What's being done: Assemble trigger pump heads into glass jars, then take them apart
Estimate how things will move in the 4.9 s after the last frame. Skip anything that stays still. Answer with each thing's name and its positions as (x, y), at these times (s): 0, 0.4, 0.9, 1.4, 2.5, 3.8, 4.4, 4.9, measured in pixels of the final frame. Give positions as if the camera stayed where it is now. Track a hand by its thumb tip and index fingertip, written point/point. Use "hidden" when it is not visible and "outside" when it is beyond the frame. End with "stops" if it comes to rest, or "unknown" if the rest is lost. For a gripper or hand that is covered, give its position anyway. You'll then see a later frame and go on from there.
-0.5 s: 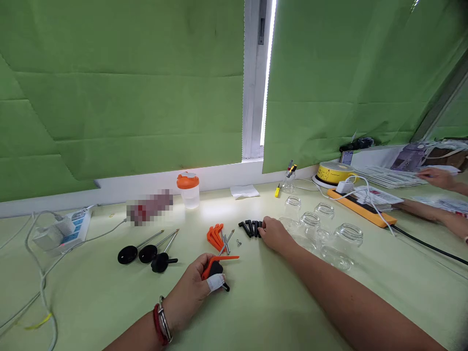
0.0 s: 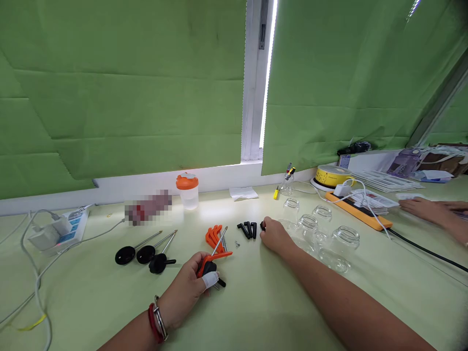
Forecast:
black pump head with orange trigger and metal tube: (210, 267) (205, 262) (199, 256) (199, 257) (200, 262) (207, 255) (213, 262) (213, 263)
black plastic nozzle: (263, 226) (256, 223) (232, 264) (230, 267) (227, 271) (221, 290) (220, 311) (225, 311)
left hand: (221, 272)/(218, 265) (214, 263)/(214, 259) (207, 254)/(207, 248) (207, 254)/(208, 250) (215, 269)/(210, 255) (227, 303)/(205, 242) (227, 329)/(228, 256) (235, 341)/(222, 252)
right hand: (266, 232)/(263, 228) (259, 229)/(257, 222) (236, 267)/(231, 265) (233, 272)/(231, 270) (229, 277)/(224, 277) (219, 289)/(212, 278) (220, 302)/(213, 295) (224, 294)/(210, 296)

